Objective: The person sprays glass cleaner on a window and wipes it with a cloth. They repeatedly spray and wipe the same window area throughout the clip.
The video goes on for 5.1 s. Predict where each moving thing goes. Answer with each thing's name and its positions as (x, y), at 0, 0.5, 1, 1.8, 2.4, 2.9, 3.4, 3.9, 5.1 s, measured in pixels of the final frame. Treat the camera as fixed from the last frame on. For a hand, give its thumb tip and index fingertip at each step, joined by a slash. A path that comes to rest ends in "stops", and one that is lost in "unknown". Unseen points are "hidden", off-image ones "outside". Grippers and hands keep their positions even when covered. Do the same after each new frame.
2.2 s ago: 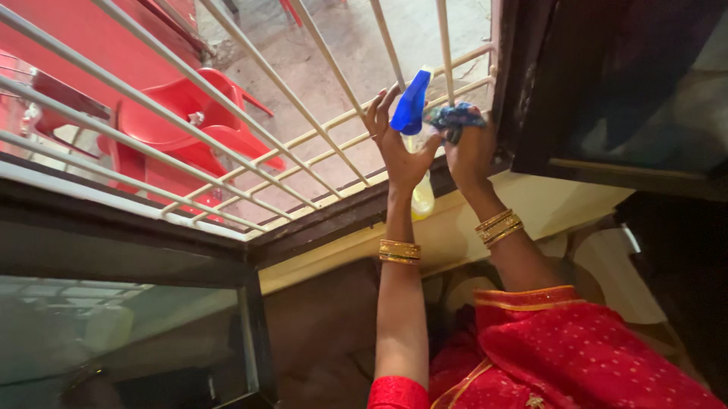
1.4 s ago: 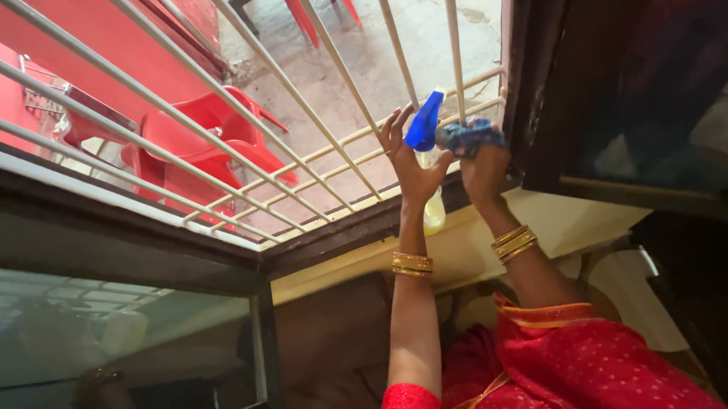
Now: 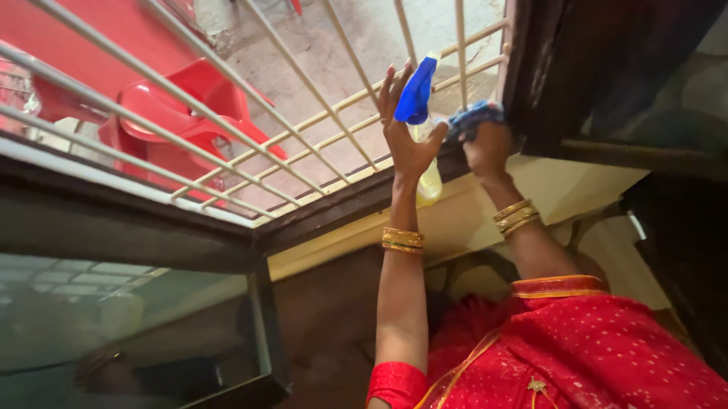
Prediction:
spray bottle with blue nozzle: (420, 131) (379, 149) (376, 150) (378, 147) (378, 148) (369, 152) (318, 172) (310, 172) (310, 177)
blue patterned cloth: (474, 120) (442, 120) (442, 119) (437, 128) (437, 125) (441, 137) (399, 143) (404, 129) (376, 154)
left hand: (442, 123)/(429, 82) (398, 136)/(376, 108) (397, 138)/(372, 98) (398, 138)/(375, 102) (397, 139)/(379, 108) (391, 143)/(362, 108) (335, 157)/(274, 142) (331, 163)/(277, 133) (331, 166)/(281, 136)
right hand: (465, 133)/(465, 123) (443, 111)/(439, 110) (430, 119)/(431, 106) (420, 136)/(420, 118) (422, 132)/(424, 117) (421, 144)/(427, 136) (386, 152)/(379, 142) (397, 139)/(403, 132) (358, 162)/(371, 157)

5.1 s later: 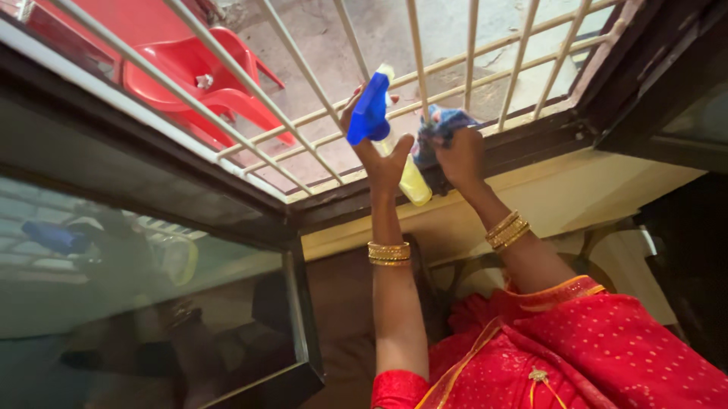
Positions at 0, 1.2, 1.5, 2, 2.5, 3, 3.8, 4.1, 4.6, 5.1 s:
blue patterned cloth: (442, 130) (443, 140) (445, 111) (446, 107) (445, 117) (443, 132) (443, 110) (441, 139) (444, 135) (444, 116)
right hand: (422, 136)/(435, 132) (427, 139)/(438, 133) (417, 121)/(435, 115) (420, 116)/(437, 111) (423, 122)/(441, 114) (423, 139)/(440, 127) (423, 110)/(439, 110) (421, 137)/(439, 137) (423, 131)/(441, 133) (423, 114)/(439, 118)

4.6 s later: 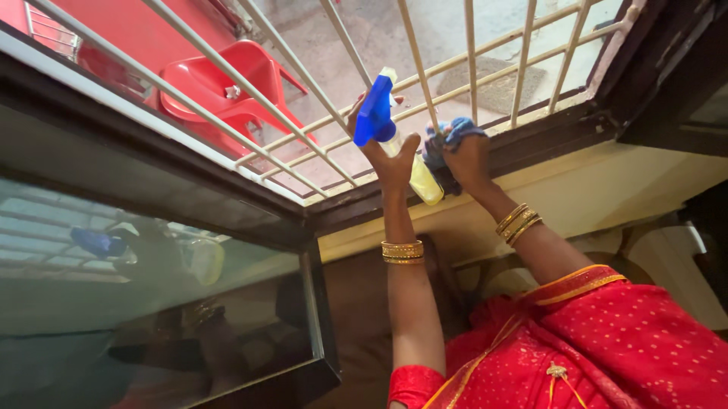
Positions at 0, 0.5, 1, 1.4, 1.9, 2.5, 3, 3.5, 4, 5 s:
spray bottle with blue nozzle: (391, 143) (392, 142) (383, 146) (333, 189) (334, 194) (334, 179) (342, 171) (340, 170) (322, 193) (322, 183)
blue patterned cloth: (452, 139) (449, 120) (457, 140) (406, 142) (406, 134) (404, 145) (406, 157) (401, 142) (411, 169) (369, 160)
left hand: (414, 134)/(364, 100) (416, 131)/(364, 98) (406, 134)/(362, 103) (352, 171)/(305, 163) (351, 176)/(313, 163) (351, 156)/(325, 154) (358, 171)/(314, 150) (360, 163)/(315, 147) (341, 179)/(298, 166) (345, 174)/(302, 155)
right hand: (430, 136)/(448, 137) (428, 119)/(444, 122) (430, 145)/(444, 147) (396, 140)/(397, 132) (389, 141)/(402, 130) (388, 153)/(391, 144) (396, 157)/(395, 148) (393, 143)/(414, 120) (396, 176)/(404, 163) (350, 165)/(361, 154)

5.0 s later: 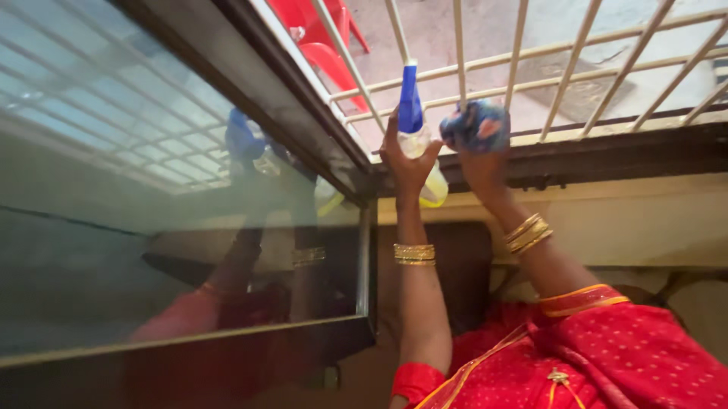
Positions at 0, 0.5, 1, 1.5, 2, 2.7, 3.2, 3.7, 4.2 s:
spray bottle with blue nozzle: (415, 141) (420, 136) (418, 136) (417, 134) (417, 133) (417, 133) (419, 136) (391, 153) (383, 153)
blue patterned cloth: (475, 127) (473, 141) (468, 145) (471, 138) (472, 120) (471, 144) (472, 133) (457, 142) (437, 147)
left hand: (442, 137)/(405, 105) (440, 137)/(408, 99) (438, 135)/(409, 97) (437, 133)/(412, 97) (437, 133)/(409, 96) (439, 134)/(409, 98) (438, 134)/(408, 99) (413, 151)/(379, 124) (403, 145)/(368, 117)
right hand: (452, 129)/(468, 119) (452, 142)/(469, 136) (452, 148)/(464, 141) (454, 141)/(461, 131) (453, 126)/(459, 119) (455, 157)/(457, 133) (458, 126)/(455, 111) (457, 164)/(462, 153) (418, 148)/(427, 139)

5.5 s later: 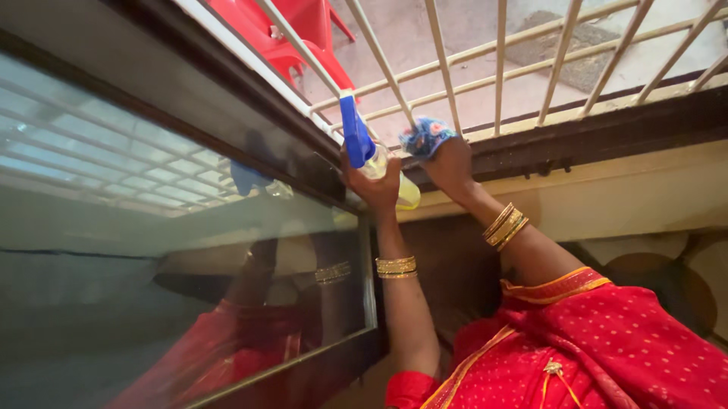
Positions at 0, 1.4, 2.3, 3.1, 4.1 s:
spray bottle with blue nozzle: (372, 160) (363, 166) (375, 175) (373, 165) (395, 141)
blue patterned cloth: (427, 139) (389, 134) (395, 149) (436, 144) (442, 142)
left hand: (392, 156)/(361, 137) (381, 153)/(349, 144) (392, 166)/(356, 141) (390, 155)/(355, 128) (415, 135)/(381, 102)
right hand: (415, 152)/(412, 135) (386, 145)/(375, 133) (379, 172)/(375, 145) (414, 155)/(418, 134) (420, 147)/(421, 134)

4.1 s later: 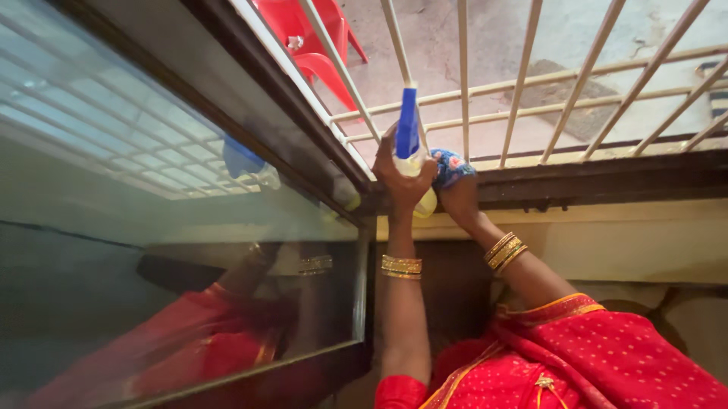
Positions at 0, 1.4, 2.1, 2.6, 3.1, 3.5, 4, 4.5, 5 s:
spray bottle with blue nozzle: (409, 159) (412, 161) (425, 161) (475, 155) (484, 142) (485, 141) (481, 144) (486, 143) (485, 139)
blue patterned cloth: (450, 167) (474, 168) (481, 170) (529, 150) (537, 133) (519, 166) (564, 144) (585, 127) (575, 149)
left hand: (429, 156)/(401, 121) (433, 160)/(400, 125) (444, 160)/(412, 123) (496, 151)/(463, 109) (508, 143)/(479, 102) (508, 143)/(478, 102) (504, 146)/(473, 114) (506, 147)/(480, 119) (507, 143)/(479, 115)
right hand: (429, 169)/(431, 157) (455, 169)/(464, 155) (458, 171)/(470, 159) (497, 147)/(519, 133) (510, 139)/(520, 131) (500, 171)/(517, 157) (545, 139)/(564, 130) (556, 133)/(586, 122) (554, 140)/(576, 134)

